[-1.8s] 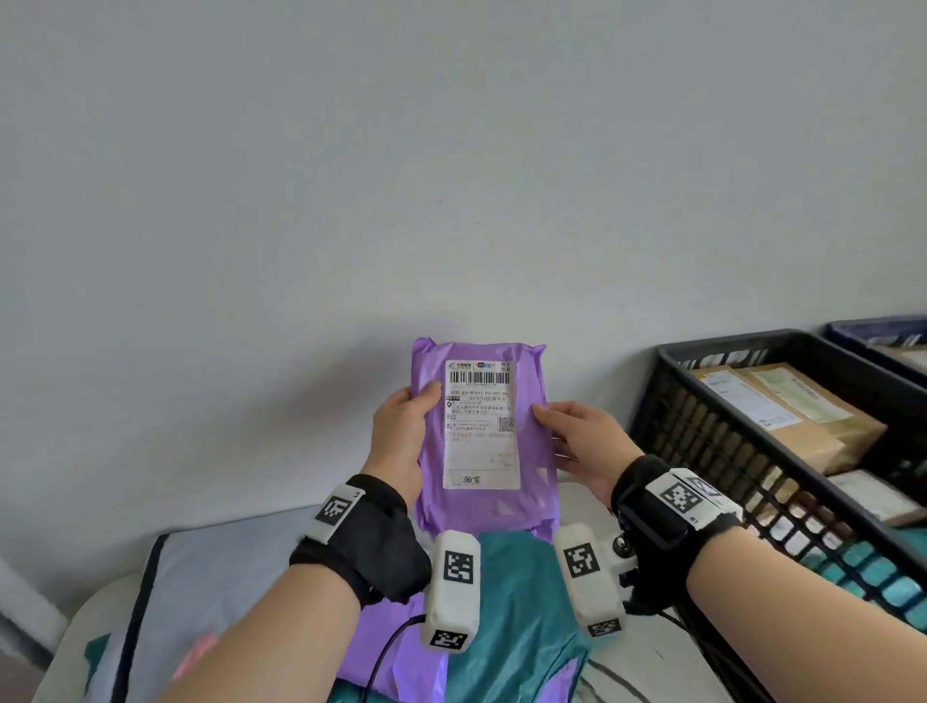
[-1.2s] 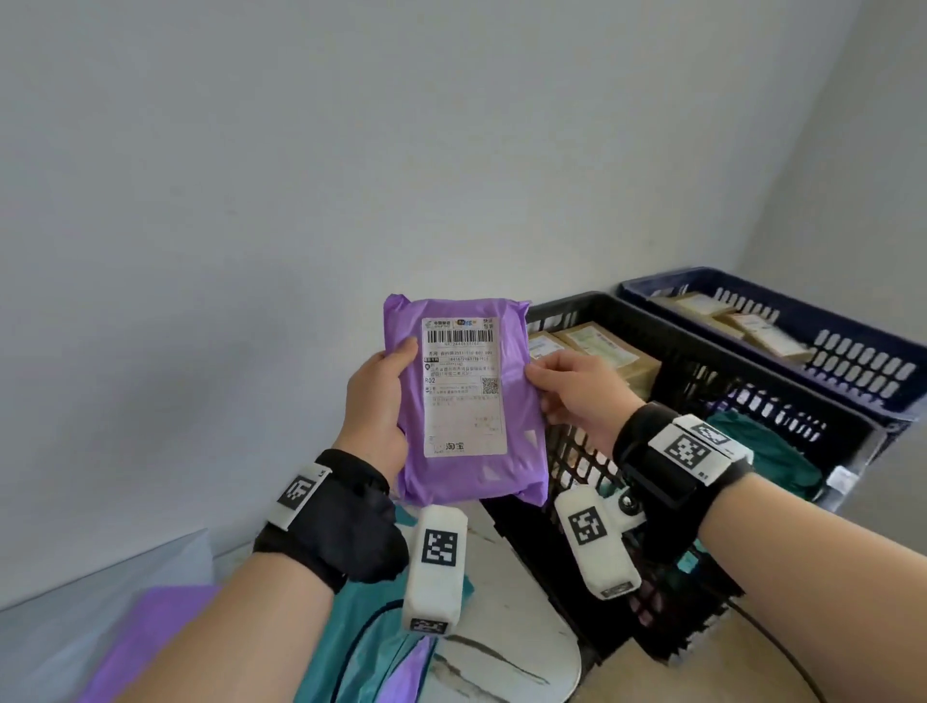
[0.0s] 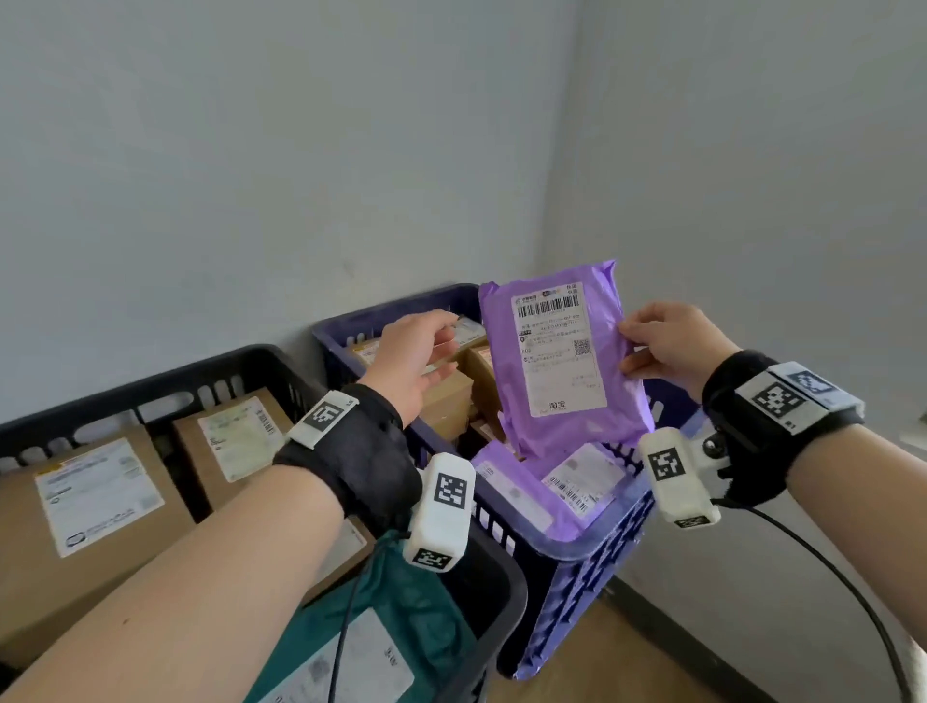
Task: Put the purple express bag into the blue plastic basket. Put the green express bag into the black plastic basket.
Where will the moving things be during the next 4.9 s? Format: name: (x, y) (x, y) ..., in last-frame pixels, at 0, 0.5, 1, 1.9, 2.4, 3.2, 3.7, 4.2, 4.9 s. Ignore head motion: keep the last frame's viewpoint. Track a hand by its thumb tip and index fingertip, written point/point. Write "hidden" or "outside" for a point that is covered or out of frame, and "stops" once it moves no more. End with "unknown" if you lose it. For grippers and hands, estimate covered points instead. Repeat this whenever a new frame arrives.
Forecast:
purple express bag: (562, 362) (534, 406) (587, 434) (609, 448) (611, 449) (612, 450) hidden hidden hidden
left hand: (455, 316)/(454, 316) (458, 339)/(462, 334) (535, 423)/(524, 418) (535, 464)/(530, 470) (524, 474)/(515, 478) (470, 354)/(472, 363) (175, 440)/(184, 463) unknown
right hand: (621, 326)/(624, 332) (547, 368)/(548, 368) (552, 390)/(549, 396) (543, 412)/(553, 415) (539, 413)/(551, 422) (477, 348)/(485, 368) (224, 433)/(249, 468) unknown

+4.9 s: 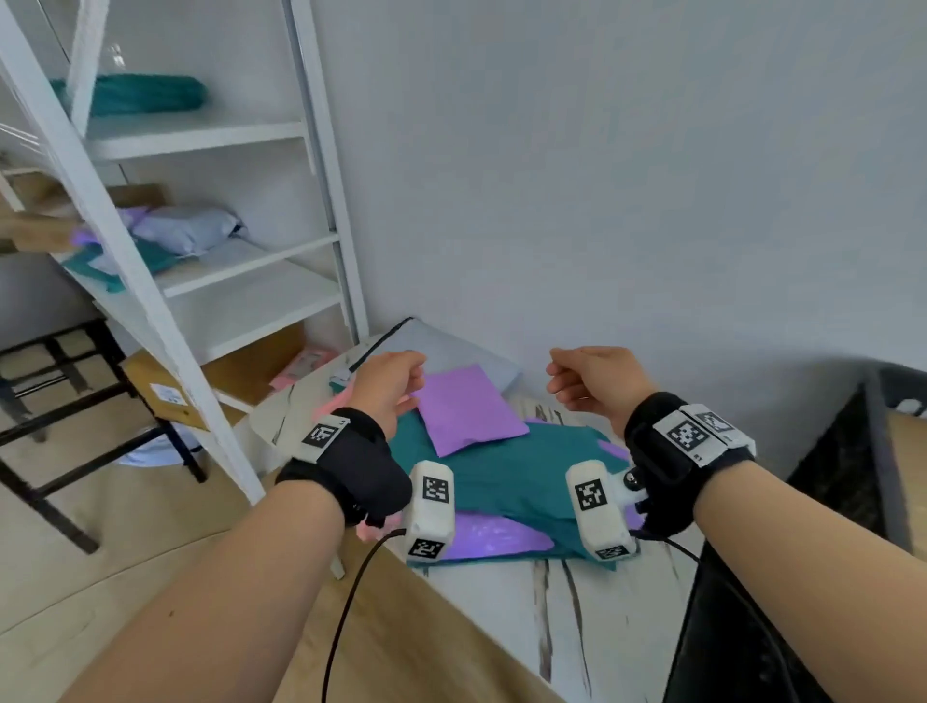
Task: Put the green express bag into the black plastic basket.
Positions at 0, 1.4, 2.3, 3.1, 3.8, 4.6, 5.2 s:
purple express bag: (466, 407) (495, 349) (569, 314) (556, 334) (583, 293) (577, 295) (705, 318)
left hand: (423, 356)/(422, 359) (452, 339)/(457, 334) (545, 285)/(551, 274) (556, 299)/(560, 301) (556, 258)/(563, 270) (553, 261)/(560, 269) (677, 275)/(688, 288)
right hand: (554, 353)/(553, 373) (546, 344)/(541, 345) (646, 287)/(641, 298) (586, 314)/(591, 284) (630, 322)/(631, 319) (626, 328)/(624, 320) (762, 303)/(779, 329)

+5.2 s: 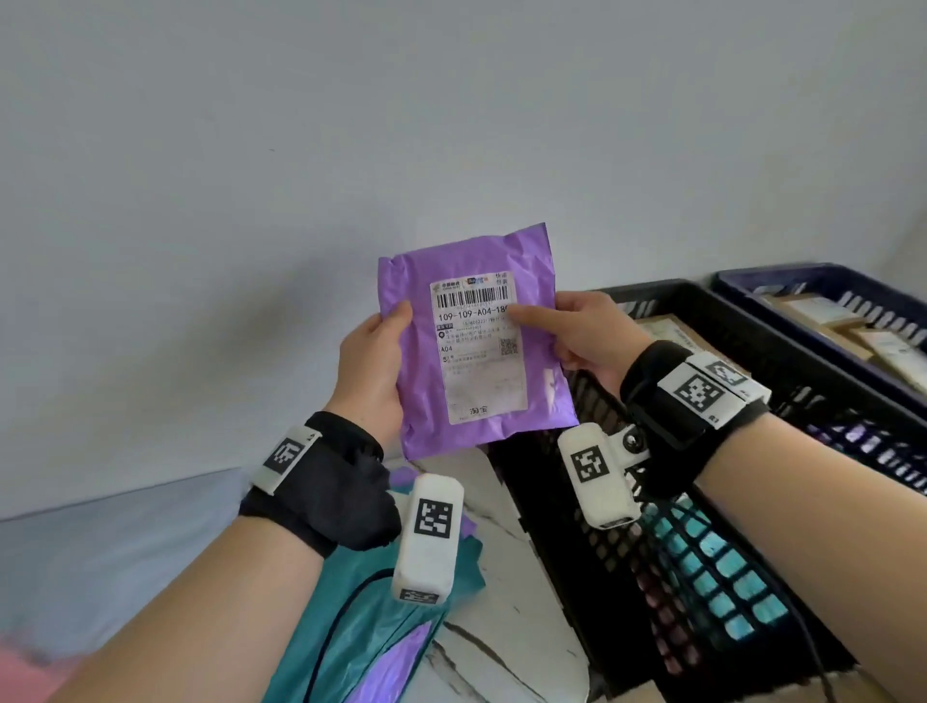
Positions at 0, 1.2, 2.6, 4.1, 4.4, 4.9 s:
purple express bag: (475, 345) (727, 518) (743, 519) stops
left hand: (412, 307)/(427, 315) (692, 373)/(690, 372) (684, 379)/(673, 378) (64, 581)/(61, 585) (76, 661)/(82, 658) (106, 661)/(111, 659)
right hand: (508, 311)/(521, 324) (708, 470)/(744, 477) (696, 396)/(707, 400) (340, 470)/(349, 472) (298, 583)/(291, 577) (376, 666)/(286, 604)

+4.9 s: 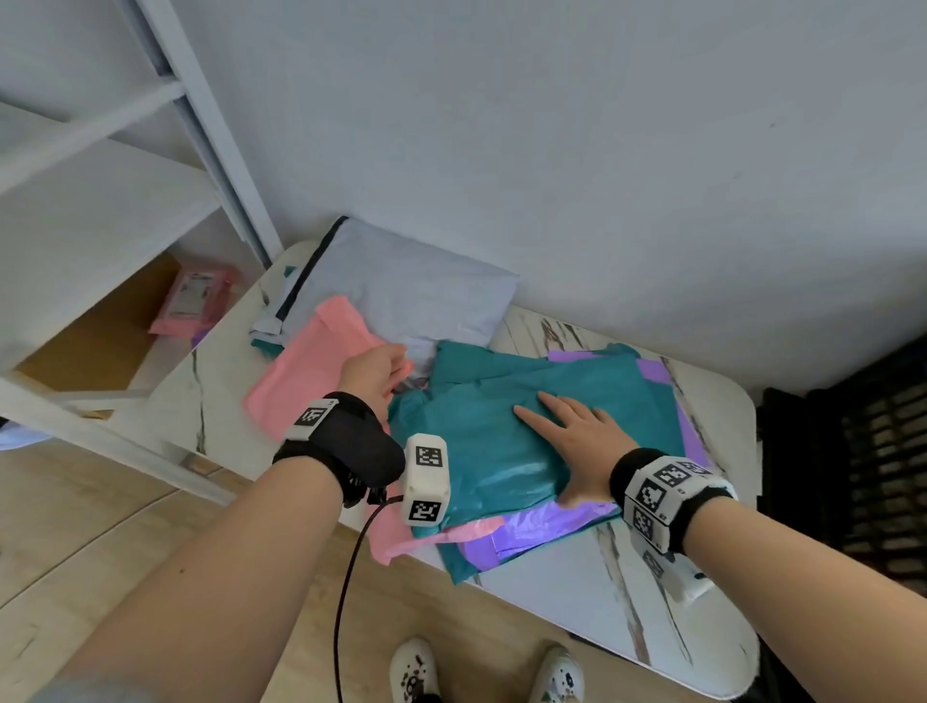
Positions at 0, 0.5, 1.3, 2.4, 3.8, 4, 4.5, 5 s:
green express bag: (507, 435) (518, 421) (594, 329) (618, 312) outside outside outside outside
left hand: (404, 354)/(408, 354) (411, 326)/(414, 320) (556, 220)/(568, 217) (618, 174)/(634, 166) outside outside outside outside
right hand: (560, 502)/(517, 404) (585, 390)/(558, 382) (665, 253)/(657, 242) (746, 260)/(739, 262) unknown

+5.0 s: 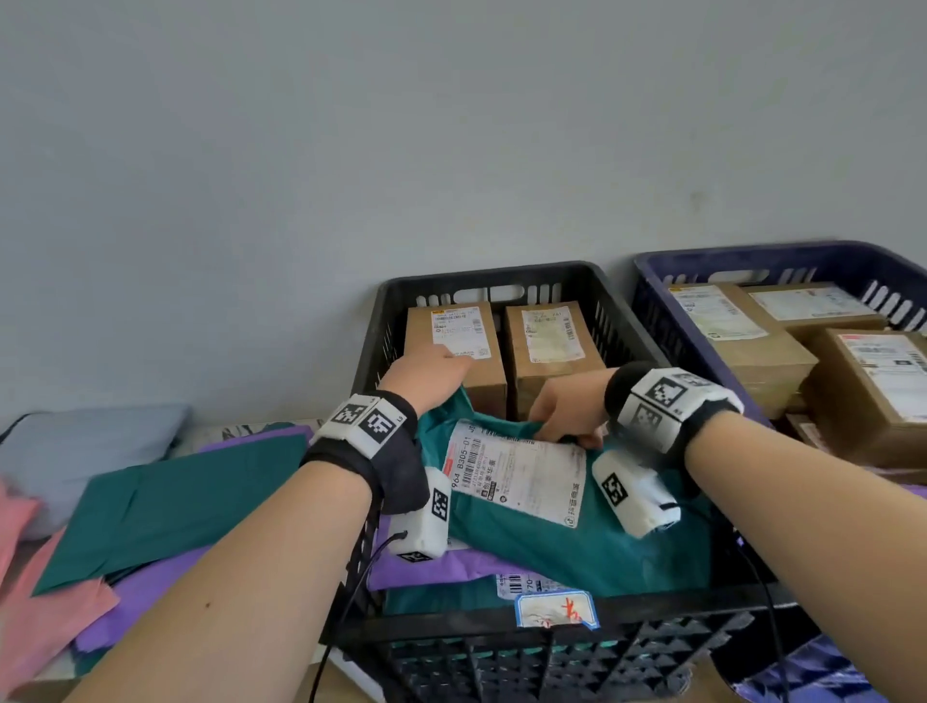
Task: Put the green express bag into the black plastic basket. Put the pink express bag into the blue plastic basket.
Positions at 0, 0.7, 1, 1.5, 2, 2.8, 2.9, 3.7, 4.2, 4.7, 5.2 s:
green express bag: (543, 500) (544, 470) (543, 441) (517, 524) (544, 536) (552, 521) (552, 521) (552, 521) hidden hidden hidden
pink express bag: (12, 525) (12, 525) (12, 525) (12, 525) (12, 525) (12, 525) (12, 525) (12, 525) (12, 525) outside (13, 554)
left hand: (472, 357)/(468, 365) (430, 406)/(420, 355) (406, 352)/(405, 346) (461, 445)/(449, 440) (474, 516)/(462, 508) (485, 452)/(476, 455) (478, 401)/(472, 405) (131, 365)/(119, 367) outside outside outside
right hand: (538, 440)/(542, 450) (534, 413)/(540, 408) (559, 424)/(557, 412) (531, 517)/(546, 476) (599, 484)/(587, 453) (543, 444)/(558, 439) (527, 399)/(541, 400) (199, 351)/(204, 344) (45, 443)/(46, 436) (18, 492)/(7, 488) (28, 518)/(26, 516)

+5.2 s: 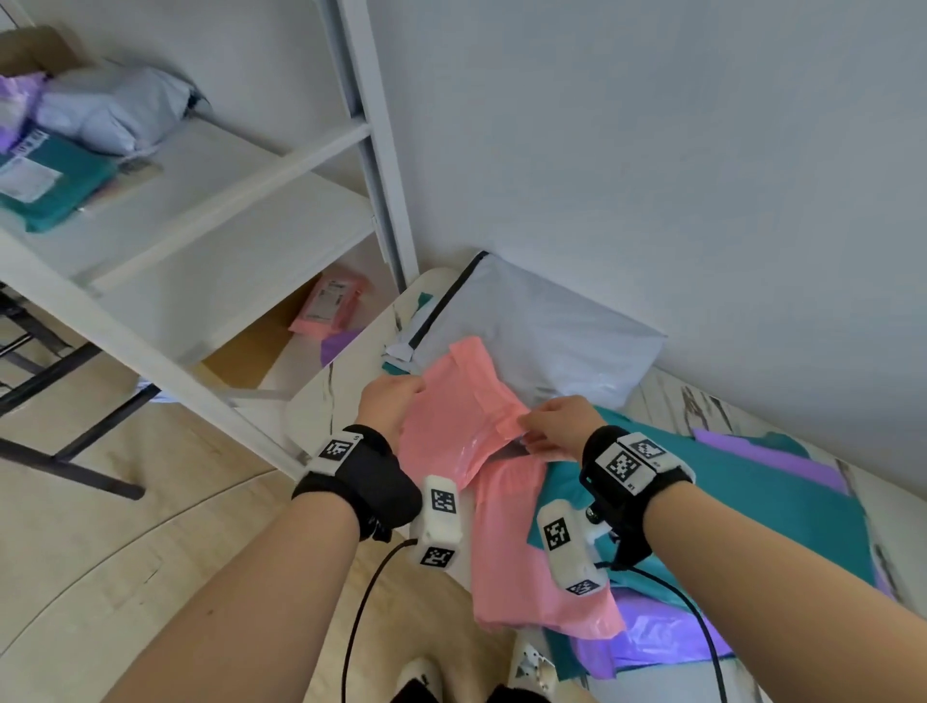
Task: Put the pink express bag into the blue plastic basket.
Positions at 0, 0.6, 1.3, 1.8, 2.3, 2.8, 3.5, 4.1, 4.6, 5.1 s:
pink express bag: (456, 416) (455, 344) (524, 252) (576, 290) (628, 175) (629, 221) (636, 223) (645, 274) (859, 394) outside
left hand: (425, 380)/(423, 383) (450, 319)/(444, 297) (485, 211)/(486, 220) (587, 230)/(563, 254) (604, 162)/(601, 163) (615, 151)/(625, 160) (614, 124)/(634, 155) (614, 147)/(627, 197) (845, 246)/(855, 314) unknown
right hand: (521, 427)/(525, 429) (503, 292)/(497, 290) (632, 194)/(629, 205) (626, 220)/(623, 193) (737, 231)/(738, 233) (720, 202)/(713, 215) (708, 209)/(709, 220) (727, 274)/(725, 288) outside unknown

